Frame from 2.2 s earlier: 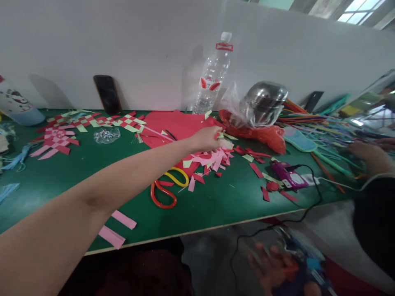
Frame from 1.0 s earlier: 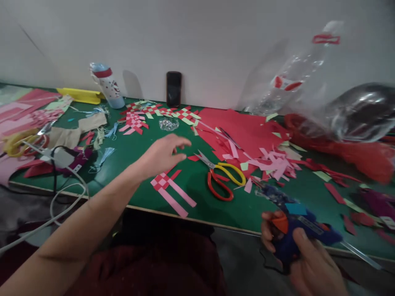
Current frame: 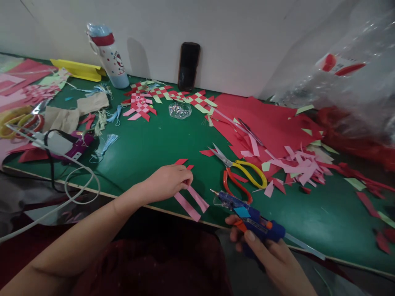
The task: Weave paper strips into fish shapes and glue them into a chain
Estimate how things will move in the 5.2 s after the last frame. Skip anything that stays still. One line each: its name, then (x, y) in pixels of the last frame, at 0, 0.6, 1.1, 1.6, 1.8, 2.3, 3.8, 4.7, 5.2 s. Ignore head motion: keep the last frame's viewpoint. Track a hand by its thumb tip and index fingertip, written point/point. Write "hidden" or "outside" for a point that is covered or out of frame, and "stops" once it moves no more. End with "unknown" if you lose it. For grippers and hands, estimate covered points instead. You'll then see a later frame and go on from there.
blue hot glue gun: (254, 220) (216, 194) (215, 195) (215, 194) (214, 194) (213, 194) (210, 193) (305, 207) (302, 202)
left hand: (187, 183)/(186, 187) (179, 180)/(181, 187) (178, 180)/(180, 186) (177, 180)/(180, 186) (177, 179)/(180, 186) (178, 179)/(180, 186) (180, 180)/(180, 185) (182, 178)/(186, 181) (176, 176)/(184, 175)
right hand: (244, 227)/(230, 221) (210, 199)/(207, 206) (209, 202)/(208, 201) (208, 201)/(207, 202) (209, 201)/(206, 202) (212, 198)/(209, 203) (208, 199)/(207, 202) (282, 209)/(277, 222) unknown

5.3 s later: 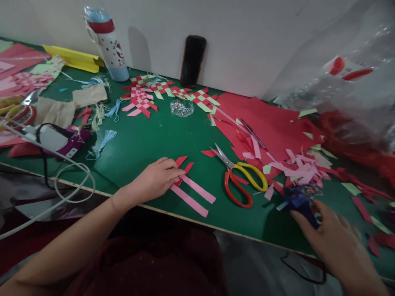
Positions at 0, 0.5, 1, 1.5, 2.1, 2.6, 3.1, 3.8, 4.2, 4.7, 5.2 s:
left hand: (177, 176)/(185, 176) (177, 175)/(186, 174) (177, 174)/(183, 175) (178, 174)/(183, 176) (177, 175)/(184, 176) (176, 174)/(184, 175) (177, 174)/(183, 176) (177, 177)/(184, 177) (179, 186)/(181, 182) (179, 190)/(181, 185) (180, 190)/(186, 180)
right hand: (298, 210)/(307, 200) (193, 187)/(196, 178) (189, 184)/(191, 183) (191, 180)/(195, 186) (190, 179)/(193, 185) (191, 180)/(193, 189) (193, 181)/(195, 191) (191, 182)/(195, 192) (190, 183)/(195, 192) (186, 200)/(186, 183) (209, 214)/(209, 196)

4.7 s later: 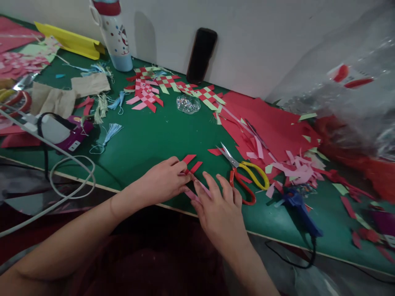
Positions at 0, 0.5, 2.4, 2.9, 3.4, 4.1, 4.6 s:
blue hot glue gun: (300, 209) (300, 209) (388, 228) (366, 220) (346, 212) stops
red and pink woven paper fish: (189, 174) (189, 175) hidden (184, 174) (184, 173) (203, 154) (201, 127)
right hand: (195, 197)/(195, 181) (217, 211)/(216, 194) outside/(363, 236) unknown

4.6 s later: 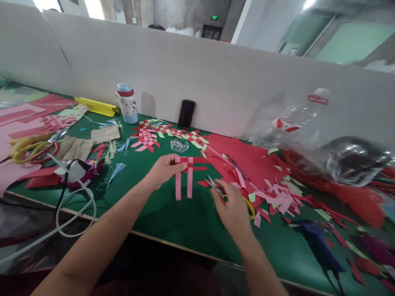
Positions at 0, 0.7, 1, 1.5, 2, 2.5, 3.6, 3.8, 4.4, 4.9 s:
red and pink woven paper fish: (186, 165) (169, 151) (168, 148) (167, 146) (173, 149) (172, 148) (178, 151) (174, 149) (165, 146) (165, 144)
scissors with red and yellow handles: (223, 196) (229, 199) (231, 195) (198, 181) (198, 186) (198, 186) (195, 190) (195, 187) (200, 189) (209, 187)
left hand: (189, 165)/(185, 165) (170, 149)/(170, 151) (167, 146)/(167, 147) (165, 143)/(166, 145) (171, 147)/(173, 148) (171, 146)/(173, 147) (178, 149)/(181, 148) (173, 147)/(175, 147) (166, 145)/(165, 145) (166, 145)/(164, 145)
right hand: (213, 190)/(213, 184) (230, 205)/(233, 189) (225, 202)/(231, 182) (192, 188)/(192, 175) (193, 193)/(191, 178) (193, 195)/(192, 180) (192, 198)/(189, 182) (195, 196)/(192, 182) (200, 202)/(200, 187) (207, 200)/(210, 182)

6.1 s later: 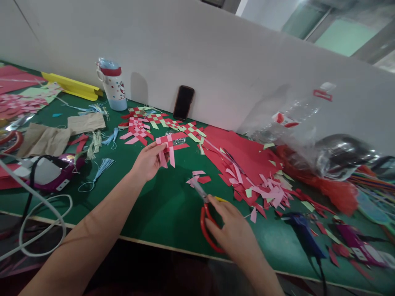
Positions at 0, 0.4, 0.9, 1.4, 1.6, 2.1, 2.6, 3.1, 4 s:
red and pink woven paper fish: (166, 144) (166, 143) (165, 144) (166, 147) (167, 147) (175, 153) (190, 171) (193, 184) (179, 181)
scissors with red and yellow handles: (207, 201) (239, 193) (240, 196) (246, 205) (248, 223) (248, 204) (242, 197) stops
small red paper scrap: (204, 179) (204, 179) (227, 181) hidden hidden hidden hidden hidden hidden
pink paper offcut: (193, 181) (193, 181) (219, 181) hidden hidden hidden hidden hidden hidden
left hand: (166, 144)/(166, 144) (166, 143)/(166, 144) (167, 144)/(167, 144) (168, 146)/(169, 146) (169, 147)/(170, 146) (176, 152)/(177, 152) (193, 173)/(191, 170) (194, 174)/(189, 177) (178, 165)/(171, 172)
right hand: (209, 215)/(207, 196) (232, 203)/(236, 191) (235, 208)/(238, 196) (246, 213)/(246, 201) (253, 237)/(247, 219) (250, 213)/(249, 199) (222, 170)/(219, 164) (195, 174)/(193, 178) (203, 166)/(197, 166)

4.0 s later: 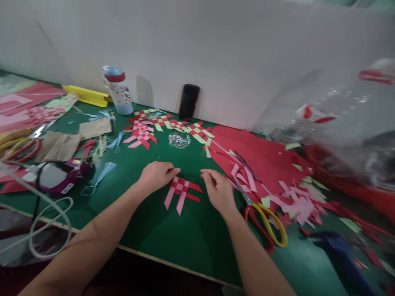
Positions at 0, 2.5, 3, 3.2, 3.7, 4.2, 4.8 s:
blue hot glue gun: (339, 255) hidden hidden (345, 259) (349, 250) (351, 249) hidden
left hand: (178, 170)/(170, 177) (131, 201)/(139, 192) (135, 204)/(139, 194) (135, 206)/(139, 196) (140, 193)/(143, 179) (162, 149)/(163, 138) (164, 152)/(167, 142)

